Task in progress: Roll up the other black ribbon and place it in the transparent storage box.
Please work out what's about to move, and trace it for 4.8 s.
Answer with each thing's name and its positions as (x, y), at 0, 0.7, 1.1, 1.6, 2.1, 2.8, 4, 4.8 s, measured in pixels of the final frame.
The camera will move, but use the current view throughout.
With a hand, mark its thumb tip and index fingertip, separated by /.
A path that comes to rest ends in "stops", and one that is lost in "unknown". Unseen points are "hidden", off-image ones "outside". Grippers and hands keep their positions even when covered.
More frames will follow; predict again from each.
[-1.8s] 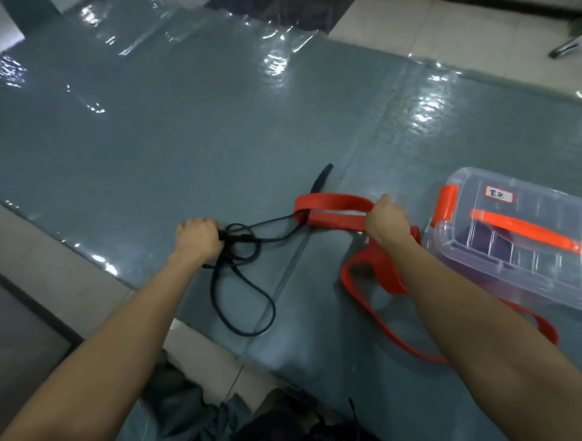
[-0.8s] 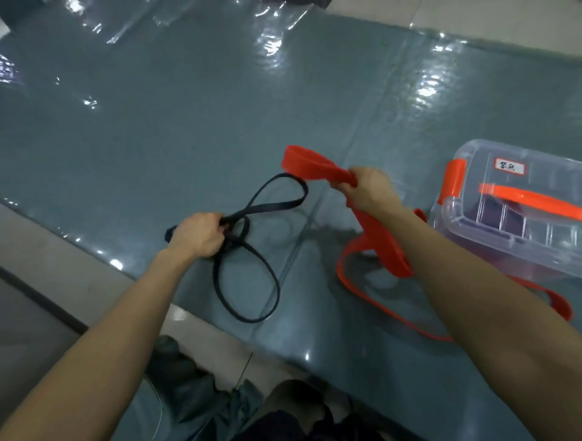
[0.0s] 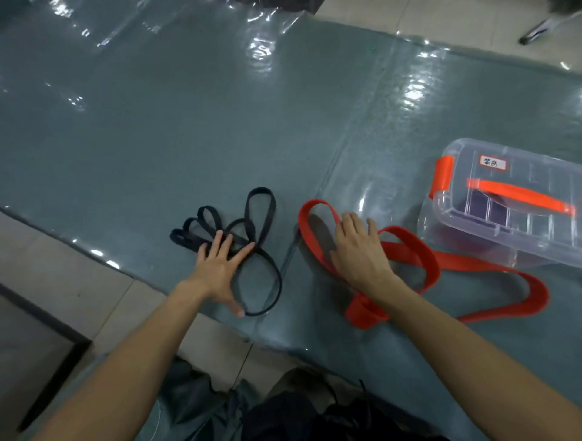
long black ribbon: (238, 236) (224, 214) (300, 214) (515, 279) outside outside outside outside
red ribbon: (405, 264) (385, 258) (406, 279) (460, 311) stops
left hand: (247, 315)/(250, 244) (210, 223)/(206, 208) (284, 210)/(283, 192) (500, 267)/(504, 230) outside outside outside outside
right hand: (336, 250)/(343, 223) (311, 263)/(292, 240) (402, 304)/(395, 299) (552, 389)/(513, 367) outside outside outside outside

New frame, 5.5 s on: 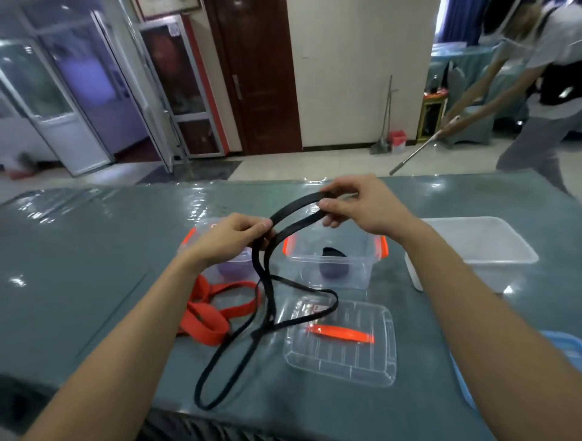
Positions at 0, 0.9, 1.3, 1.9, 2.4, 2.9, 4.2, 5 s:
long black ribbon: (268, 291) (250, 246) (215, 237) (220, 240) (221, 257) (222, 256) (256, 250) (257, 248)
left hand: (267, 221)/(273, 240) (238, 136)/(268, 148) (236, 131)/(241, 144) (246, 178)/(249, 176) (242, 199)/(238, 194) (246, 197)/(244, 195) (264, 199)/(268, 196) (263, 200)/(265, 193)
right hand: (325, 205)/(324, 197) (251, 126)/(249, 116) (258, 130)/(252, 118) (256, 173)/(258, 171) (251, 202)/(254, 205) (251, 207)/(255, 205) (278, 203)/(279, 199) (275, 201)/(275, 197)

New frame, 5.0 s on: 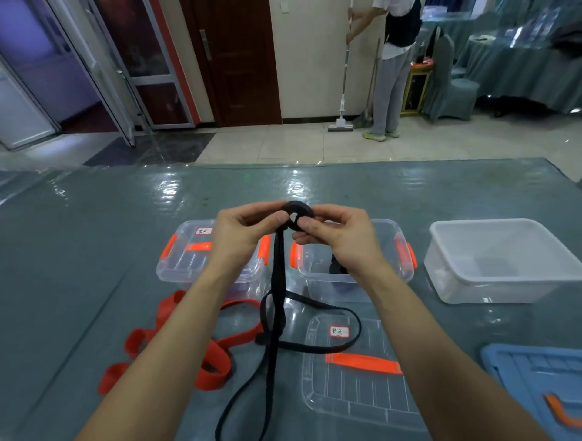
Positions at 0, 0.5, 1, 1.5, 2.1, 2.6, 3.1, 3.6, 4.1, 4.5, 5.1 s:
long black ribbon: (279, 286) (263, 289) (248, 277) (244, 268) (240, 244) (244, 210) (234, 210) (231, 197) (242, 222) (292, 223) (305, 228)
left hand: (285, 219)/(284, 206) (268, 233)/(268, 224) (250, 221)/(254, 209) (245, 230)/(248, 223) (239, 202)/(243, 193) (238, 190)/(241, 180) (225, 197)/(226, 190) (224, 191)/(229, 186) (235, 207)/(235, 198) (280, 215)/(281, 210) (297, 225)/(294, 216)
right hand: (302, 222)/(301, 214) (279, 238)/(280, 221) (269, 221)/(269, 214) (262, 226)/(261, 226) (254, 197)/(255, 196) (258, 177)/(254, 179) (239, 197)/(241, 191) (236, 187)/(240, 187) (247, 213)/(251, 206) (300, 213)/(304, 213) (312, 224)/(315, 218)

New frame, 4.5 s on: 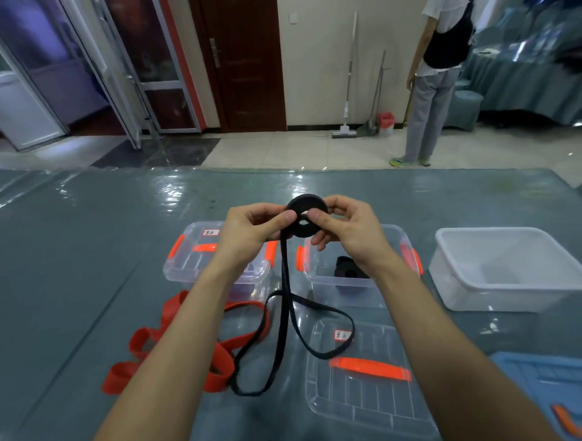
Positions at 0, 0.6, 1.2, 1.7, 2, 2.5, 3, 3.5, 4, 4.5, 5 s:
long black ribbon: (303, 225) (315, 230) (330, 207) (322, 222) (319, 235) (308, 235) (308, 236) (313, 232) (310, 236) (308, 243) (314, 210)
left hand: (292, 216)/(292, 212) (308, 227)/(305, 218) (315, 212)/(314, 204) (313, 219)/(308, 213) (310, 232)/(307, 222) (302, 230)/(295, 219) (303, 230)/(298, 219) (303, 227)/(305, 223) (304, 235)/(302, 227) (303, 236)/(302, 228) (298, 219)/(299, 209)
right hand: (311, 216)/(314, 215) (323, 226)/(326, 221) (336, 204)/(336, 203) (328, 217)/(332, 211) (328, 207)/(329, 212) (315, 231)/(320, 220) (314, 236)/(318, 223) (318, 230)/(321, 220) (325, 224)/(320, 227) (316, 240)/(317, 235) (323, 210)/(322, 207)

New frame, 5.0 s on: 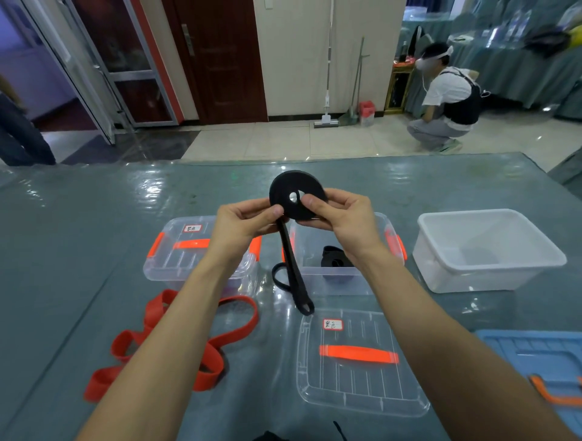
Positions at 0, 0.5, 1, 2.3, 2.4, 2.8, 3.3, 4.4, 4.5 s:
long black ribbon: (296, 200) (299, 212) (297, 209) (305, 168) (302, 160) (291, 153) (286, 200) (282, 194) (283, 192)
left hand: (280, 210)/(281, 200) (285, 211)/(284, 203) (281, 201)/(281, 189) (289, 161)/(290, 148) (284, 150)/(284, 136) (274, 148)/(272, 143) (278, 182)/(277, 178) (273, 193)/(275, 176) (268, 196)/(270, 179)
right hand: (305, 200)/(304, 196) (297, 209)/(298, 198) (296, 198)/(297, 189) (309, 163)/(308, 154) (308, 155)/(306, 144) (298, 155)/(296, 144) (286, 192)/(287, 180) (288, 191)/(284, 176) (291, 188)/(286, 172)

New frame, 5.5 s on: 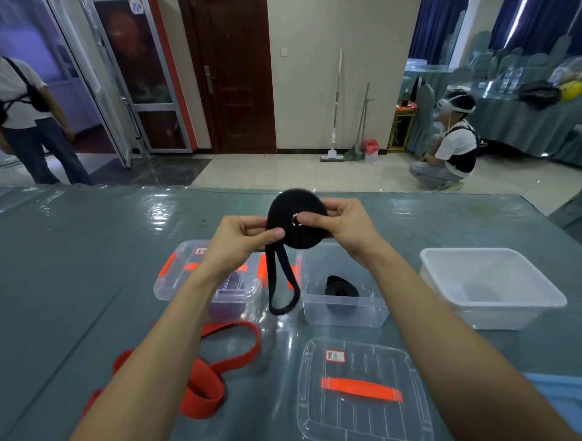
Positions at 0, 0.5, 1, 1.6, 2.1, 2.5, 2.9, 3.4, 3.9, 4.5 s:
long black ribbon: (296, 221) (303, 247) (302, 251) (300, 258) (305, 245) (311, 248) (315, 252) (320, 255) (313, 261) (314, 259)
left hand: (282, 233)/(283, 225) (293, 241)/(292, 236) (291, 247)/(293, 240) (284, 252)/(283, 247) (261, 283)/(266, 276) (250, 276)/(251, 272) (236, 262)/(241, 260) (229, 256)/(236, 261) (279, 237)/(283, 230) (295, 243)/(298, 233)
right hand: (300, 219)/(301, 208) (296, 240)/(300, 233) (294, 252)/(303, 243) (290, 263)/(302, 253) (301, 243)/(311, 241) (306, 248)/(318, 248) (311, 254)/(320, 252) (316, 255)/(328, 255) (307, 261)/(319, 259) (306, 259)/(319, 256)

